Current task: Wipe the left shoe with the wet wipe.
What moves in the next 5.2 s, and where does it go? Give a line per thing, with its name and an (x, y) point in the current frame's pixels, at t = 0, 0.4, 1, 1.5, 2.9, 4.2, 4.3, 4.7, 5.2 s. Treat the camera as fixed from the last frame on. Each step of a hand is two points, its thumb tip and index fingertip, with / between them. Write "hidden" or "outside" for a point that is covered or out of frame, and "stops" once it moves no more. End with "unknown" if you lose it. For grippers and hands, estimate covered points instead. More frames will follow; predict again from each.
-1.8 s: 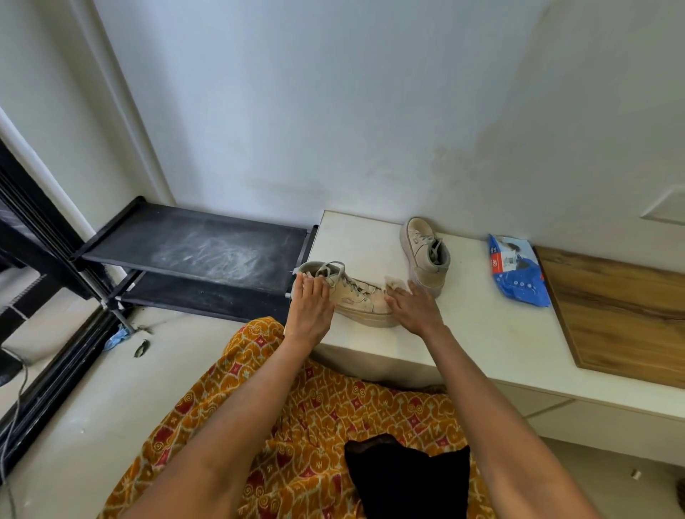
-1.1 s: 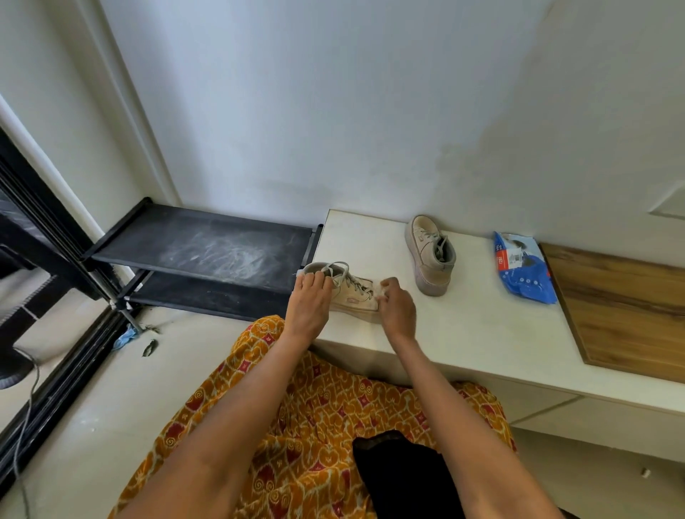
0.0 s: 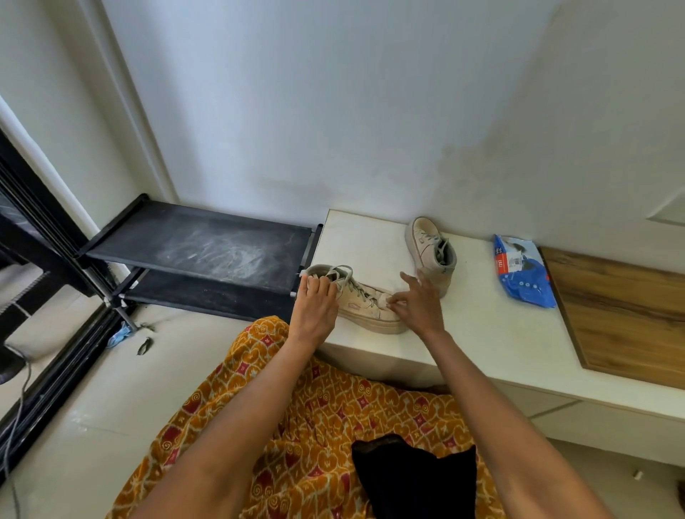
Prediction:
beige high-top sneaker: (356, 301) (356, 299) (357, 298) (361, 301) (358, 293) (342, 274) (344, 274) (344, 273) (340, 278)
white wet wipe: (385, 301) (389, 297) (383, 295) (396, 300) (402, 287) (348, 277) (347, 289) (344, 300) (343, 292)
left hand: (329, 300)/(326, 293) (347, 312)/(326, 276) (349, 312)/(331, 276) (350, 311)/(331, 274) (330, 316)/(337, 297) (320, 316)/(331, 297) (319, 318)/(331, 296) (322, 314)/(328, 299) (313, 315)/(316, 308)
right hand: (391, 303)/(389, 300) (396, 299)/(395, 297) (386, 296)/(382, 295) (403, 297)/(400, 296) (404, 292)/(403, 281) (350, 278)/(348, 271) (350, 290)/(349, 282) stops

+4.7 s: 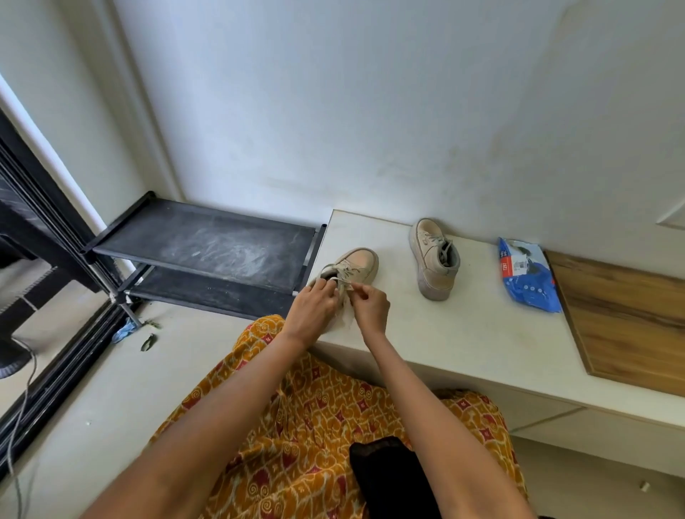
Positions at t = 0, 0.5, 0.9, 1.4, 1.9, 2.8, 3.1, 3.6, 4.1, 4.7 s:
beige high-top sneaker: (347, 273) (342, 277) (352, 271) (351, 269) (355, 262) (357, 257) (357, 258) (356, 259) (355, 259) (363, 282)
white wet wipe: (347, 300) (346, 292) (343, 285) (349, 279) (360, 256) (369, 265) (388, 253) (365, 284) (364, 259) (386, 269)
left hand: (324, 314)/(330, 299) (314, 314)/(317, 308) (333, 315)/(338, 305) (333, 319)/(343, 304) (339, 308)/(350, 292) (348, 298)/(353, 286) (349, 299)/(352, 286) (349, 300)/(353, 287) (345, 297)/(352, 287) (340, 286)/(343, 285)
right hand: (350, 290)/(350, 283) (349, 290)/(349, 285) (348, 284)/(346, 282) (358, 282)/(351, 275) (363, 257)/(361, 257) (370, 271)/(368, 271) (393, 254)/(390, 248) (367, 284)/(361, 285) (364, 266)/(363, 259) (392, 273)/(390, 267)

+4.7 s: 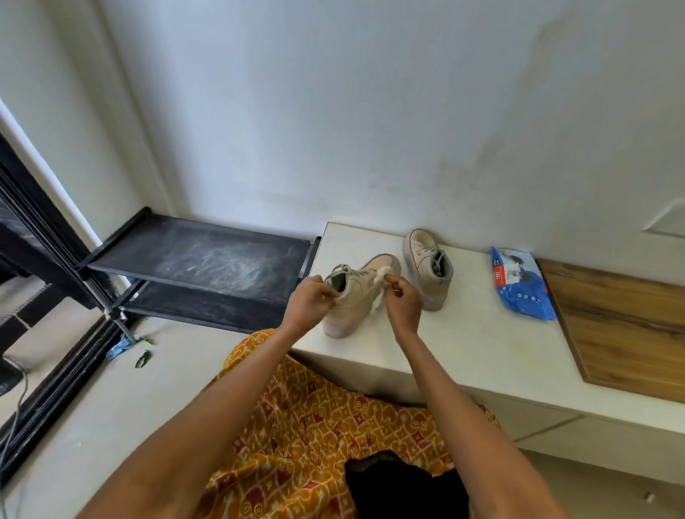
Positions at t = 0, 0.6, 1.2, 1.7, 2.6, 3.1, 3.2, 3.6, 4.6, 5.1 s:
beige high-top sneaker: (358, 293) (363, 294) (355, 305) (359, 302) (349, 290) (344, 291) (348, 285) (345, 290) (352, 290) (360, 289)
white wet wipe: (380, 280) (341, 295) (391, 287) (407, 280) (355, 303) (350, 278) (339, 297) (358, 285) (355, 286) (372, 286)
left hand: (334, 298)/(337, 296) (325, 304)/(325, 298) (328, 315)/(328, 305) (326, 304)/(328, 299) (319, 302)/(319, 299) (322, 303)/(322, 299) (319, 303)/(320, 300) (323, 304)/(323, 301) (321, 324)/(339, 305) (349, 341)/(356, 313)
right hand: (386, 284)/(384, 278) (344, 301)/(342, 295) (384, 292)/(389, 292) (407, 287)/(406, 287) (360, 295)/(357, 294) (356, 285)/(354, 281) (338, 302)/(337, 299) (366, 287)/(363, 284) (364, 288)/(356, 282) (374, 296)/(367, 293)

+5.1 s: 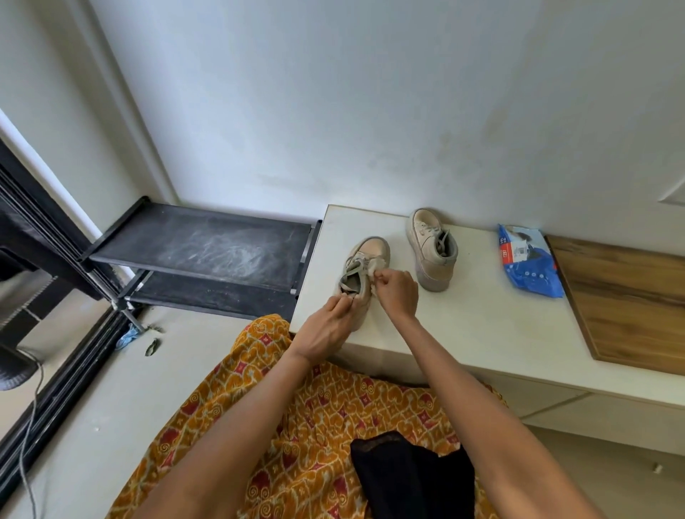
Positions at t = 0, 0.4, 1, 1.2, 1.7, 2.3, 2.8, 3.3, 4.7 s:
beige high-top sneaker: (362, 272) (360, 272) (357, 269) (356, 269) (356, 262) (348, 263) stops
white wet wipe: (375, 269) (377, 282) (374, 280) (367, 309) (353, 301) (376, 283) (364, 277) (358, 275) (386, 280)
left hand: (352, 324)/(358, 296) (362, 338)/(354, 296) (357, 331)/(360, 295) (358, 330)/(361, 294) (342, 298)/(348, 291) (350, 303)/(356, 294) (352, 298)/(356, 292) (349, 295)/(356, 283) (368, 298)/(373, 291)
right hand: (377, 278)/(370, 276) (383, 290)/(376, 288) (375, 290)/(369, 290) (368, 312)/(364, 309) (352, 308)/(350, 303) (373, 290)/(370, 285) (368, 285)/(365, 279) (369, 283)/(365, 277) (388, 282)/(393, 279)

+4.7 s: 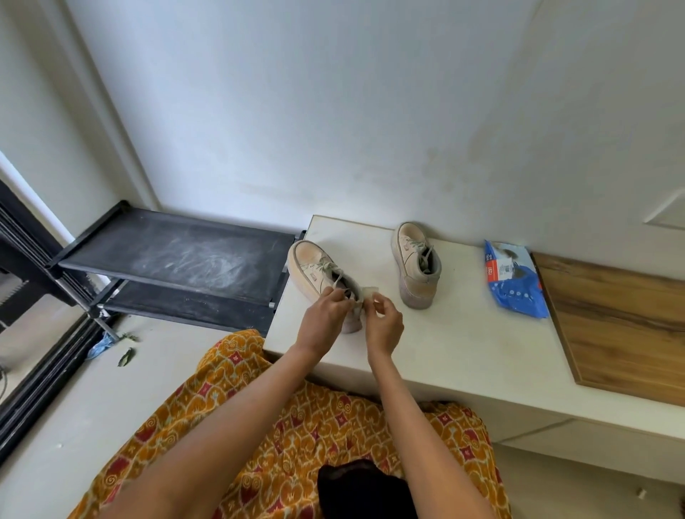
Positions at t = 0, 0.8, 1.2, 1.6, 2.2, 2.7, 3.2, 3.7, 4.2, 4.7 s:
white wet wipe: (366, 296) (370, 305) (369, 310) (360, 313) (316, 312) (331, 301) (331, 308) (324, 308) (335, 309) (325, 302)
left hand: (346, 316)/(352, 308) (346, 316)/(350, 310) (345, 315)/(352, 306) (347, 315)/(353, 305) (314, 310)/(306, 315) (328, 316)/(328, 310) (328, 320)/(328, 313) (323, 321)/(323, 315) (330, 318)/(331, 318) (321, 313)/(321, 307)
right hand: (368, 299)/(374, 295) (372, 309)/(373, 306) (370, 315)/(371, 314) (366, 309)/(363, 306) (368, 305)/(369, 293) (342, 307)/(344, 307) (343, 308)/(342, 306) (342, 323)/(345, 302) (343, 314)/(345, 304) (343, 316)/(342, 305)

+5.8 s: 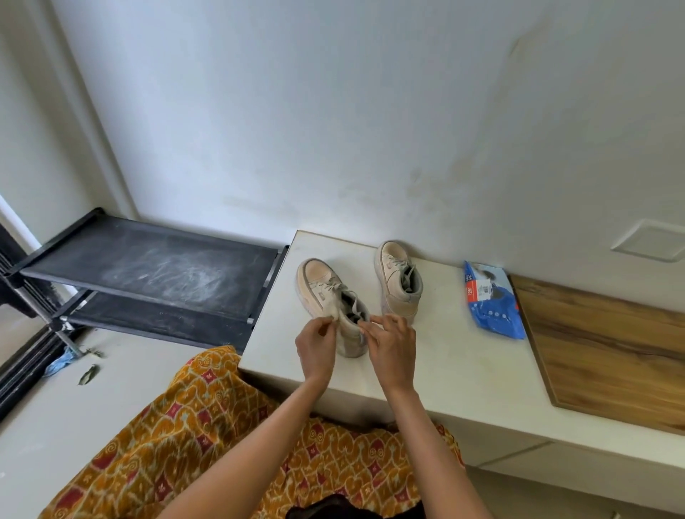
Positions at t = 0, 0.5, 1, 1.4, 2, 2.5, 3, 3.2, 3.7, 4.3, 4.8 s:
white wet wipe: (331, 310) (343, 312) (342, 319) (327, 296) (325, 293) (314, 288) (316, 281) (318, 281) (327, 281) (338, 282) (292, 277)
left hand: (334, 322)/(336, 317) (340, 319)/(343, 312) (345, 328)/(346, 324) (326, 303)/(332, 307) (324, 299)/(326, 299) (313, 295)/(317, 296) (329, 307)/(315, 284) (328, 311)/(319, 286) (309, 291)/(311, 290) (335, 290)/(333, 285) (288, 295)/(289, 299)
right hand: (364, 337)/(361, 325) (360, 331)/(357, 327) (367, 335)/(369, 326) (365, 333)/(366, 328) (362, 332)/(362, 323) (364, 323)/(363, 315) (364, 323)/(363, 315) (364, 322)/(364, 315) (348, 315)/(349, 302) (353, 324)/(354, 303) (352, 325)/(355, 303)

